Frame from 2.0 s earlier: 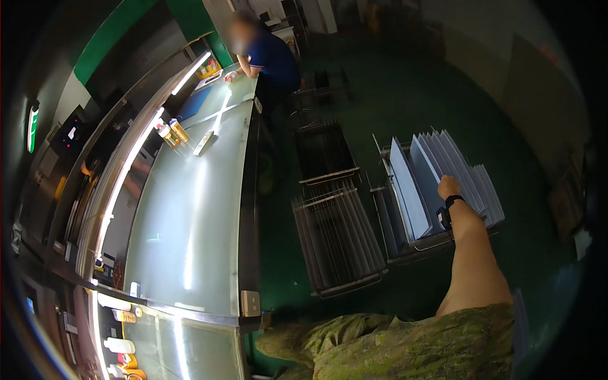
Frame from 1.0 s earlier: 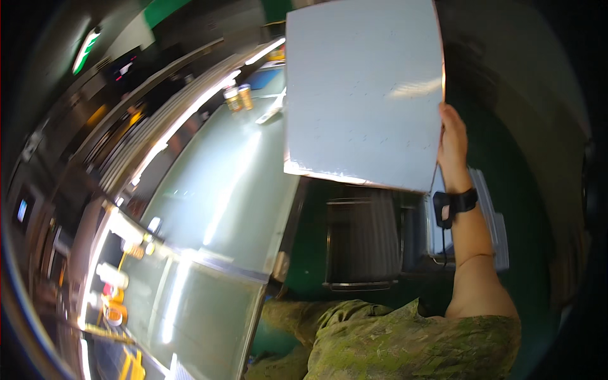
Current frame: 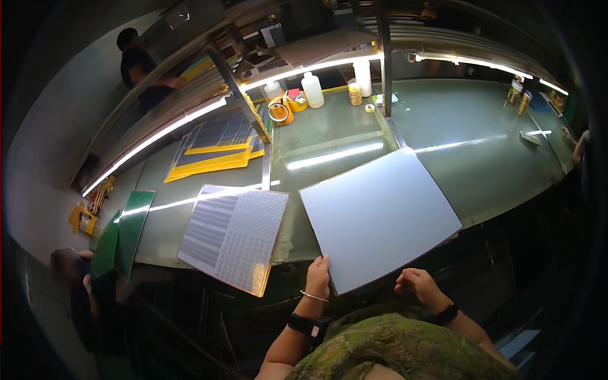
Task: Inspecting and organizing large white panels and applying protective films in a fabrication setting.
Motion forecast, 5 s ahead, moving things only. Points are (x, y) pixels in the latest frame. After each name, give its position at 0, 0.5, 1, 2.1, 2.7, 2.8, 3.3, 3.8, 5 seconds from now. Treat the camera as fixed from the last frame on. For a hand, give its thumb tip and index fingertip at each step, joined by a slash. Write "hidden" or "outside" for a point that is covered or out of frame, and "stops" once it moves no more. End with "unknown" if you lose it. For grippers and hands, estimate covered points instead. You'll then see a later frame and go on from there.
large white copper-edged panel: (234, 237) (238, 236) (238, 244) (229, 221) (223, 239) (222, 239) (129, 249) (205, 275) (193, 338)
clear film with bold black rings and bars: hidden hidden hidden (227, 218) (223, 235) (222, 235) hidden hidden (193, 337)
clear film with fine dots and grey bars: (234, 237) (238, 236) (238, 244) hidden hidden hidden (129, 249) (205, 275) hidden
left hand: (326, 254)/(334, 255) (227, 280)/(234, 287) (247, 286)/(251, 284) (218, 293)/(233, 272) (215, 293)/(195, 284) (215, 294)/(195, 285) (160, 309)/(159, 303) (203, 309)/(204, 301) (235, 365)/(249, 353)
right hand: (405, 271)/(400, 279) (371, 273)/(369, 279) (286, 267)/(265, 263) (290, 201)/(282, 203) (272, 211)/(267, 217) (270, 213)/(265, 219) (248, 295)/(221, 267) (289, 317)/(260, 308) (224, 302)/(220, 302)

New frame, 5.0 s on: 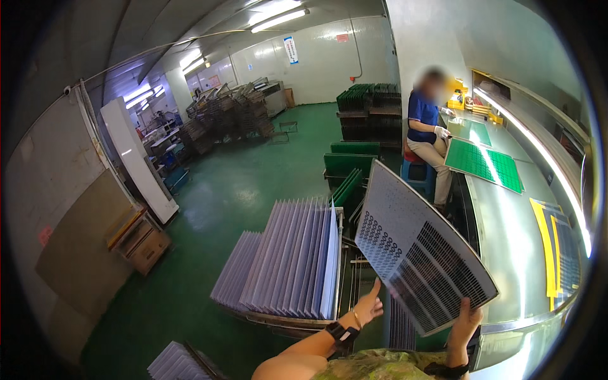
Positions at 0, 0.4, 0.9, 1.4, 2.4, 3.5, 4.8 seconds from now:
large white copper-edged panel: (418, 249) (423, 267) (430, 263) (433, 258) (439, 251) (467, 264) (483, 290)
clear film with bold black rings and bars: (418, 249) (423, 267) (430, 262) (433, 258) (441, 250) (470, 265) (485, 290)
left hand: (377, 279)/(380, 291) (379, 295)/(388, 294) (399, 292)/(405, 287) (403, 298)/(409, 292) (394, 287)/(398, 274) (413, 287)/(421, 281) (459, 274)/(468, 279)
right hand: (466, 298)/(464, 292) (470, 306)/(485, 289) (497, 299)/(510, 292) (503, 300)/(504, 303) (501, 299)/(509, 296) (514, 328)/(516, 329) (439, 346)/(451, 336)

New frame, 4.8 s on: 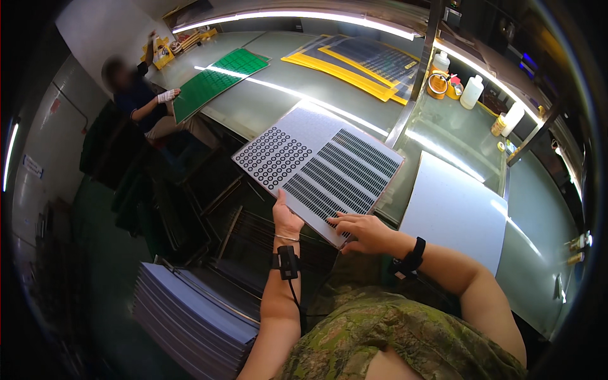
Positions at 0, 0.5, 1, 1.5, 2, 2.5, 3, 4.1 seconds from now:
large white copper-edged panel: (318, 171) (323, 167) (311, 160) (315, 159) (322, 150) stops
clear film with bold black rings and bars: (318, 171) (324, 157) (349, 37) (479, 134) (444, 238) (460, 236) (458, 236) (444, 233)
left hand: (280, 187)/(295, 179) (276, 192)/(296, 183) (285, 190)/(292, 190) (303, 162)/(317, 160) (395, 185)/(393, 189) (415, 179)/(417, 176) (411, 179)/(414, 176) (412, 167)/(404, 165)
right hand: (345, 251)/(342, 234) (353, 191)/(352, 194) outside/(415, 1) (541, 217)/(545, 203) (464, 310)/(464, 308) (483, 297)/(485, 301) (484, 297)/(485, 301) (480, 301)/(481, 304)

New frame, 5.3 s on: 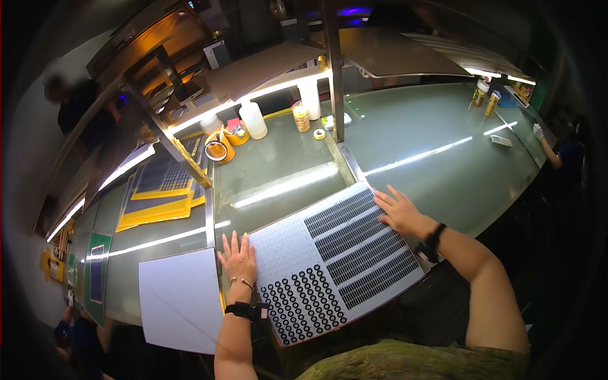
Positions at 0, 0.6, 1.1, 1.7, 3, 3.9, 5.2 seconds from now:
large white copper-edged panel: (331, 263) (331, 263) (329, 260) (297, 203) (326, 259) (319, 257) (324, 254)
large white copper-edged panel: (181, 299) (181, 299) (181, 299) (181, 299) (181, 299) (183, 289) (180, 324)
left hand: (253, 249)/(246, 236) (254, 250)/(241, 237) (282, 337)/(279, 343) (116, 352)/(136, 346) (267, 326)/(271, 332) (227, 332)/(235, 325) (180, 364)/(181, 339)
right hand: (381, 219)/(377, 198) (385, 225)/(381, 203) (431, 271)/(422, 254) (456, 119)/(430, 119) (413, 280)/(414, 287) (411, 273)/(408, 272) (223, 361)/(205, 358)

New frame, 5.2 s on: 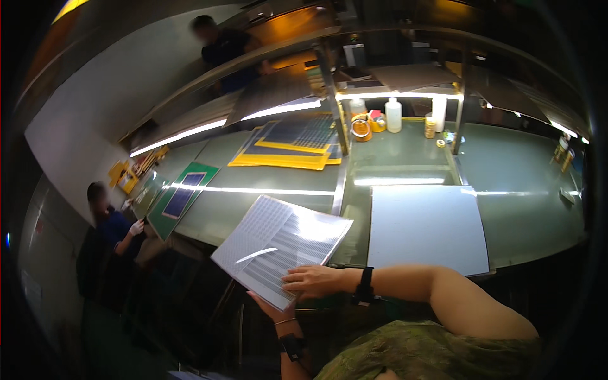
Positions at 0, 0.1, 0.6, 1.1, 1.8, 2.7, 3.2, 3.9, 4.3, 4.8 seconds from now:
large white copper-edged panel: (282, 247) (280, 250) (283, 246) (289, 246) (278, 243) (275, 236) stops
clear film with fine dots and grey bars: (282, 247) (281, 250) (285, 247) (284, 228) (271, 140) (419, 242) (423, 236) (416, 245) stops
left hand: (248, 290)/(264, 267) (254, 297)/(266, 277) (265, 299)/(276, 281) (270, 277)/(276, 275) (260, 273)/(259, 275) (357, 226)/(357, 225) (369, 201)/(370, 200) (365, 203)/(361, 200) (368, 202)/(367, 190) (370, 203)/(365, 192)
right hand: (302, 296)/(286, 287) (303, 309)/(291, 299) (305, 308)/(303, 302) (296, 252)/(296, 253) (304, 37)/(302, 45) (479, 289)/(478, 287) (485, 276)/(488, 278) (485, 281)/(488, 281) (486, 282)/(490, 282) (481, 266)/(486, 242)

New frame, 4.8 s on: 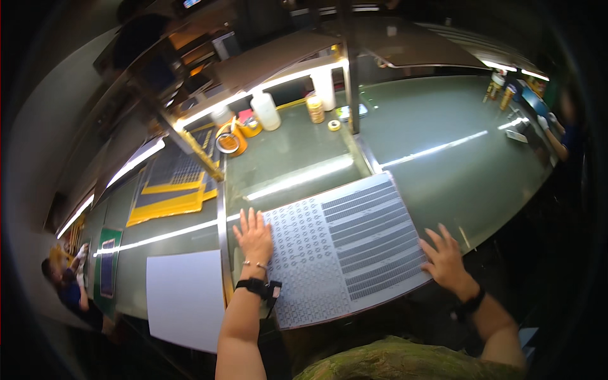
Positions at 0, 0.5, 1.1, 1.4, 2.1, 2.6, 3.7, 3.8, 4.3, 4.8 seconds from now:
large white copper-edged panel: (342, 251) (342, 251) (342, 251) (346, 258) (349, 268) (140, 62) hidden hidden hidden hidden
large white copper-edged panel: (185, 299) (185, 299) (185, 299) (185, 299) (185, 299) (185, 299) (226, 252) (296, 238) hidden hidden
clear film with fine dots and grey bars: (342, 251) (342, 251) (342, 251) (343, 254) (354, 256) (160, 52) hidden hidden hidden hidden
left hand: (269, 227)/(260, 215) (271, 225)/(260, 212) (273, 238)/(252, 223) (285, 320)/(259, 307) (290, 327)/(293, 331) (164, 330)/(153, 327) (221, 324)/(219, 315) (247, 311)/(248, 297) (342, 293)/(340, 286) (319, 290)/(316, 282)
right hand: (424, 267)/(425, 240) (389, 191)/(389, 171) (432, 287)/(440, 265) (428, 283)/(426, 286) (434, 288)/(426, 276) (308, 92)/(293, 81) (326, 289)/(325, 247) (391, 305)/(384, 272) unknown

